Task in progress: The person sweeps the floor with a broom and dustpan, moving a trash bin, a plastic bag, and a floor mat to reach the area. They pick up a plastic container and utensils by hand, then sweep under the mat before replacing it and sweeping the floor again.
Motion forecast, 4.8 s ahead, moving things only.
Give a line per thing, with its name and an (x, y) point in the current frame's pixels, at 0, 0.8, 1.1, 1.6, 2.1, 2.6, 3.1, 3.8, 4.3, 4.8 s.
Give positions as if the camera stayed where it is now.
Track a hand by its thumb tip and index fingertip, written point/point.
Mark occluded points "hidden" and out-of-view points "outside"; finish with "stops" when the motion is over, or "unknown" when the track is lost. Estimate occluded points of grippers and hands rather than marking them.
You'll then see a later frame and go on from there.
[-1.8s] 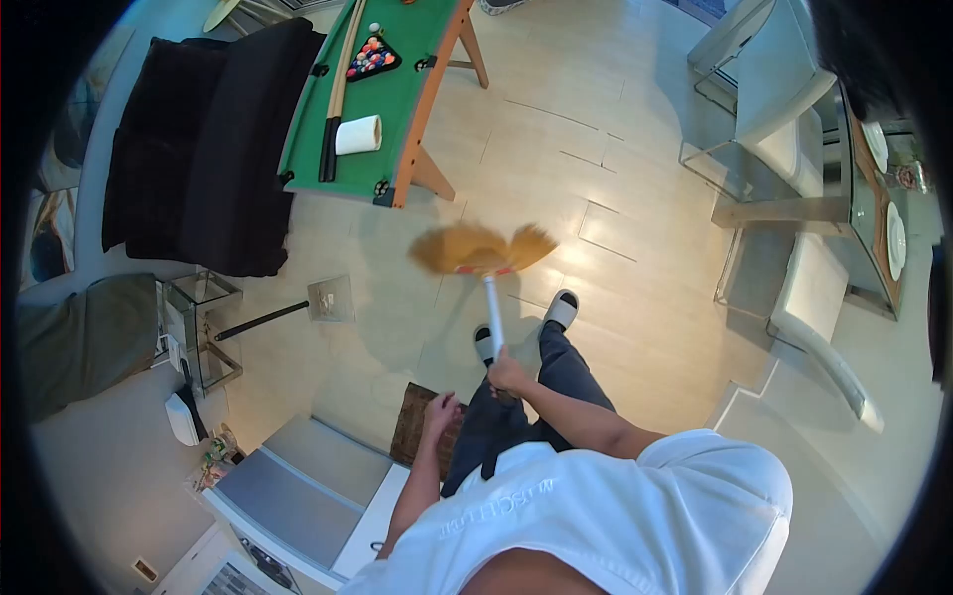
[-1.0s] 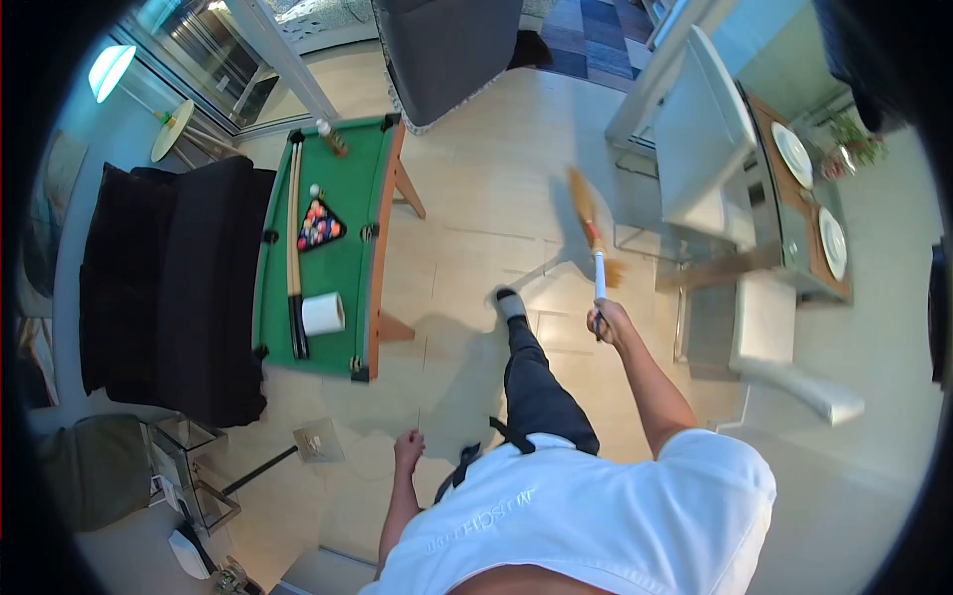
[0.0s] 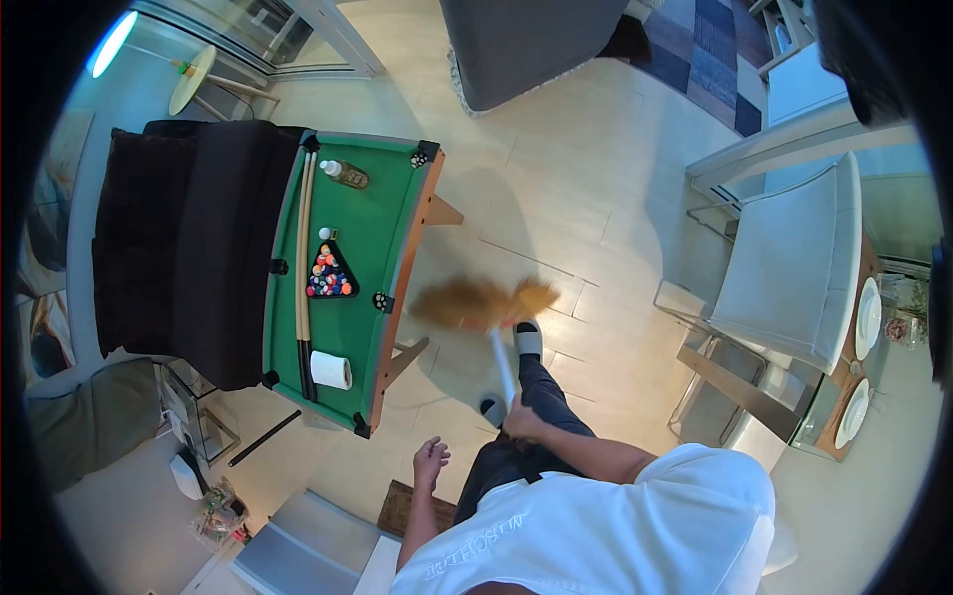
straw broom with white handle: (493, 332) (489, 175) (383, 53) (317, 109) (436, 139) (481, 369) (392, 485) (243, 437) (227, 402) (244, 435)
left hand: (441, 446)/(438, 438) (410, 403)/(415, 402) (450, 370)/(450, 377) (449, 343)/(459, 345) (485, 402)/(488, 398) (492, 520)/(490, 515) (394, 568)/(394, 562) (242, 502)/(231, 496) (235, 468)/(237, 468) (253, 492)/(255, 495)
right hand: (509, 418)/(521, 396) (512, 193)/(515, 197) (451, 55)/(455, 60) (371, 100)/(370, 101) (495, 146)/(493, 145) (526, 360)/(529, 363) (390, 472)/(391, 476) (273, 462)/(275, 461) (257, 443)/(258, 427) (267, 470)/(271, 463)

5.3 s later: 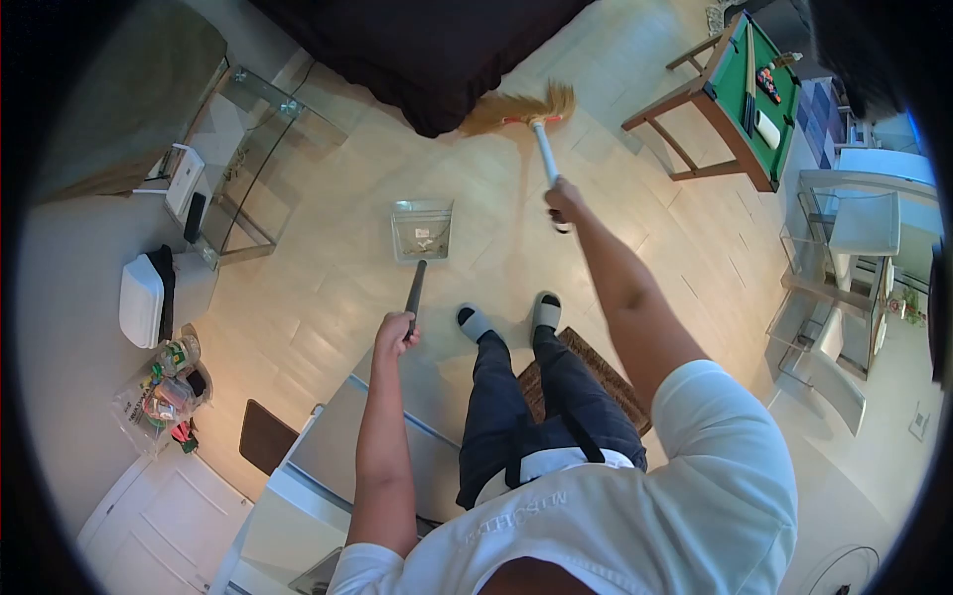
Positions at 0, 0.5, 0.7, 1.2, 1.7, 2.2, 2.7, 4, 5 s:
straw broom with white handle: (536, 125) (502, 255) (512, 260) (472, 286) (367, 231) (279, 169) (270, 83) (220, 206) (253, 349)
dustpan with long black handle: (423, 238) (433, 253) (438, 249) (368, 250) (282, 291) (266, 311) (224, 325) (223, 316) (237, 312)
left hand: (412, 315)/(412, 320) (410, 299)/(408, 300) (403, 305)/(403, 311) (343, 346)/(345, 353) (266, 354)/(268, 358) (210, 362)/(212, 374) (160, 373)/(162, 374) (149, 384)/(149, 389) (157, 366)/(155, 370)
right hand: (548, 195)/(552, 193) (534, 349)/(538, 330) (591, 383)/(589, 358) (466, 360)/(469, 363) (448, 317)/(451, 311) (349, 189)/(356, 189) (271, 88)/(274, 87) (238, 292)/(247, 271) (241, 411)/(254, 400)

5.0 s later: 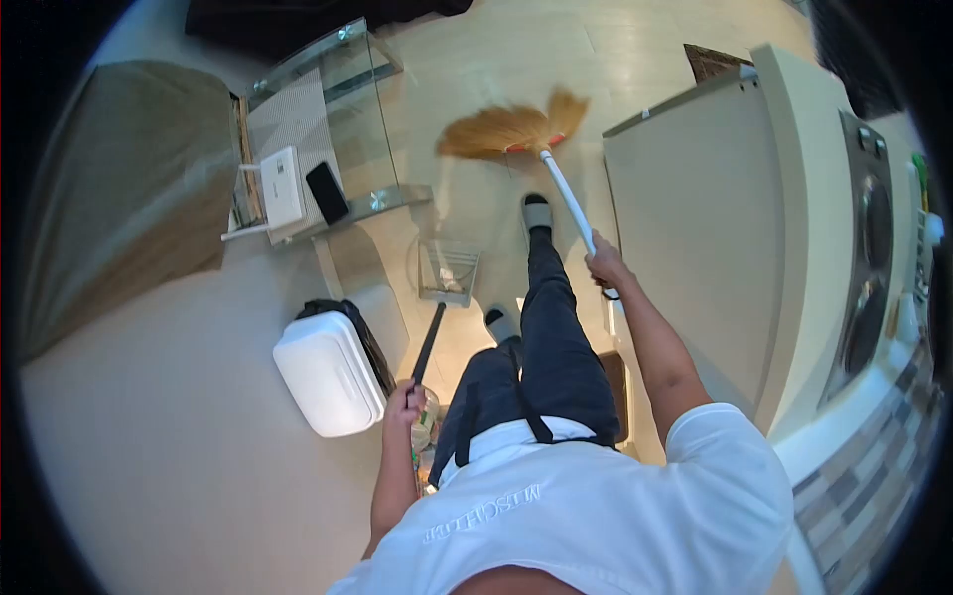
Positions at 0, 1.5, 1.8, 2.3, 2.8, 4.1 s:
straw broom with white handle: (545, 153) (574, 319) (506, 428) (567, 430) (529, 482) (378, 364)
dustpan with long black handle: (447, 281) (461, 332) (466, 378) (475, 389) (479, 381) (469, 404)
left hand: (413, 378)/(414, 387) (447, 443)/(449, 448) (453, 467)/(453, 471) (460, 484)/(459, 488) (465, 482)/(465, 486) (377, 428)/(384, 425)
right hand: (591, 257)/(592, 231) (588, 396)/(589, 383) (549, 479)/(552, 455) (582, 478)/(583, 468) (587, 539)/(590, 518) (439, 414)/(440, 403)

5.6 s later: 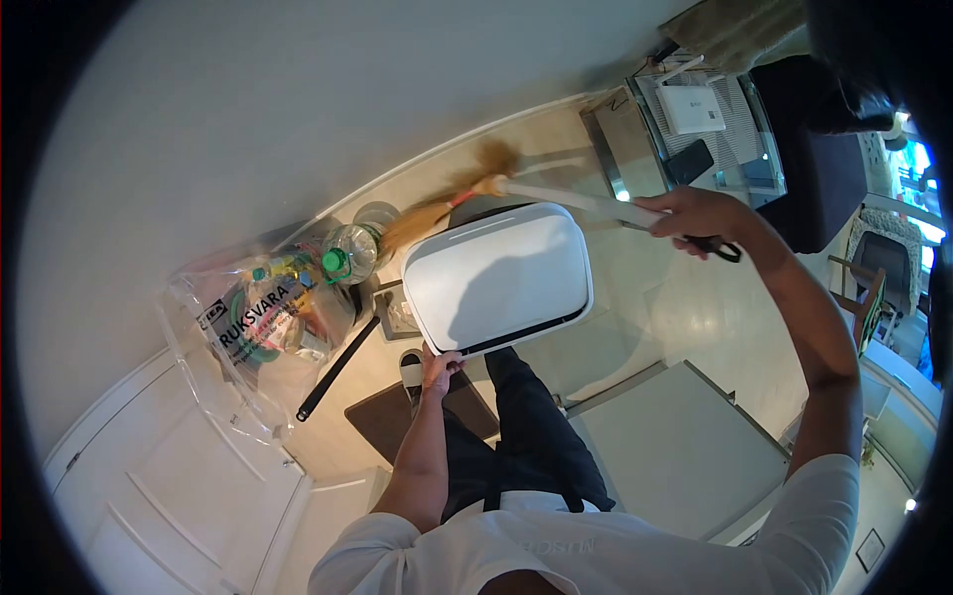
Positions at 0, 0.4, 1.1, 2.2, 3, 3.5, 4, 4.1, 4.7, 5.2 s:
straw broom with white handle: (502, 184) (548, 161) (630, 304) (580, 412) (478, 476) (476, 415) (492, 506) (494, 503) (430, 507) (433, 435)
dustpan with long black handle: (387, 312) (387, 312) (387, 312) (387, 312) (401, 322) (383, 356) (379, 353) (376, 358) (371, 354) (367, 366)
white lidded trash bin: (497, 278) (497, 276) (495, 191) (468, 195) stops
clear plastic bag of rubbish: (261, 324) (261, 324) (261, 324) (251, 332) (261, 344) stops
left hand: (456, 356)/(443, 340) (456, 355)/(442, 333) (450, 274)/(449, 267) (322, 407)/(309, 373) (321, 400)/(324, 401) (326, 451)/(329, 448) (309, 454)/(311, 455) (308, 455)/(310, 456) (316, 457)/(312, 460) (316, 460)/(312, 465)
right hand: (656, 231)/(641, 205) (649, 232)/(639, 213) (669, 404)/(673, 387) (561, 515)/(574, 496) (482, 552)/(491, 533) (472, 482)/(482, 463) (480, 567)/(488, 556) (471, 543)/(474, 540) (445, 568)/(448, 556) (433, 499)/(442, 486)

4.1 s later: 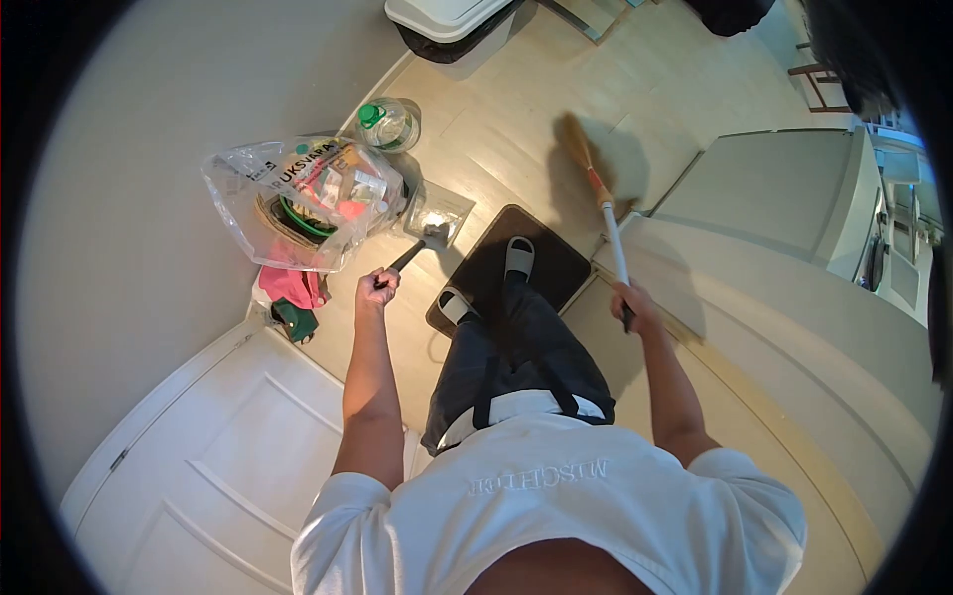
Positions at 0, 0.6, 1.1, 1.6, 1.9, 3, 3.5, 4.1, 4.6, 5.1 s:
straw broom with white handle: (606, 204) (532, 193) (510, 178) (503, 259) (593, 247) (529, 191) (539, 207) (510, 225) (403, 156) (202, 296)
dustpan with long black handle: (436, 220) (430, 221) (431, 238) (445, 220) (425, 121) (235, 250) (264, 197) (250, 210) (284, 356) (385, 334)
left hand: (382, 267)/(384, 268) (393, 276)/(388, 279) (395, 290)/(391, 294) (387, 349)/(382, 356) (338, 463)/(343, 451) (366, 502)/(345, 485) (393, 475)/(352, 470) (392, 528)/(362, 506) (351, 510)/(352, 501) (364, 409)/(361, 413)
right hand: (610, 287)/(612, 286) (594, 306)/(590, 293) (543, 271)/(546, 250) (595, 418)/(598, 412) (621, 372)/(618, 378) (603, 286)/(609, 292) (610, 282)/(617, 287) (604, 278)/(608, 286) (734, 386)/(730, 351) (638, 531)/(612, 515)

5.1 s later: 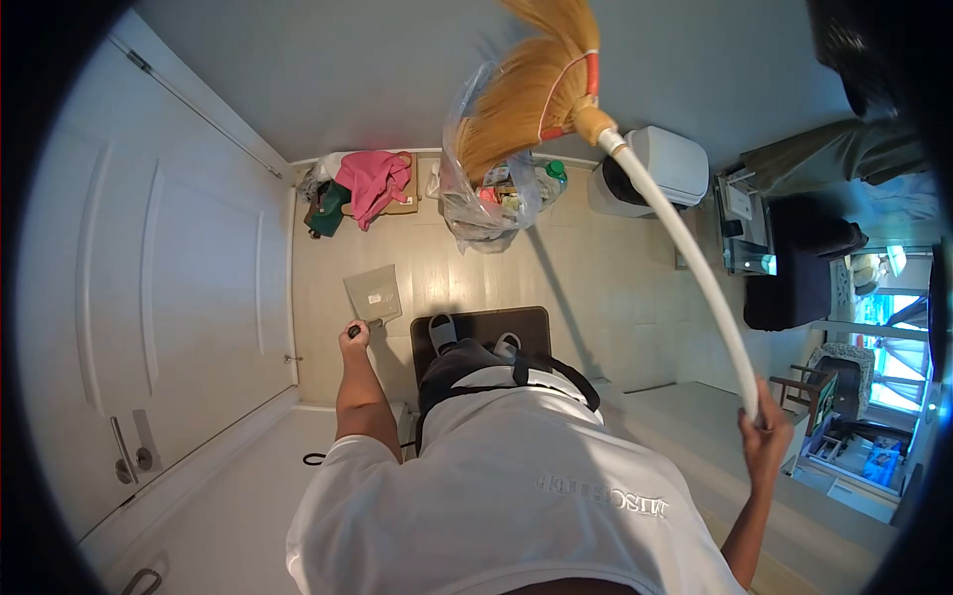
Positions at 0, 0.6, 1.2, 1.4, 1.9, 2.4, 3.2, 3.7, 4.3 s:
straw broom with white handle: (608, 138) (597, 140) (644, 269) (636, 283) (617, 223) (553, 270) (394, 307) (328, 291) (283, 297)
dustpan with long black handle: (371, 300) (374, 305) (374, 305) (374, 305) (374, 305) (381, 312) (363, 355) (365, 349) (379, 361)
left hand: (350, 325)/(346, 325) (391, 250)/(382, 240) (519, 139)/(517, 140) (513, 146)/(513, 140) (421, 236)/(422, 221) (361, 351)/(371, 370) (323, 413)/(328, 406) (324, 420)/(332, 413) (358, 421)/(360, 421)
right hand: (750, 420)/(763, 381) (725, 450)/(746, 410) (673, 497)/(684, 480) (648, 435)/(643, 435) (604, 279)/(603, 281) (581, 324)/(579, 331) (410, 369)/(415, 367) (392, 332)/(390, 328) (345, 306)/(346, 305)

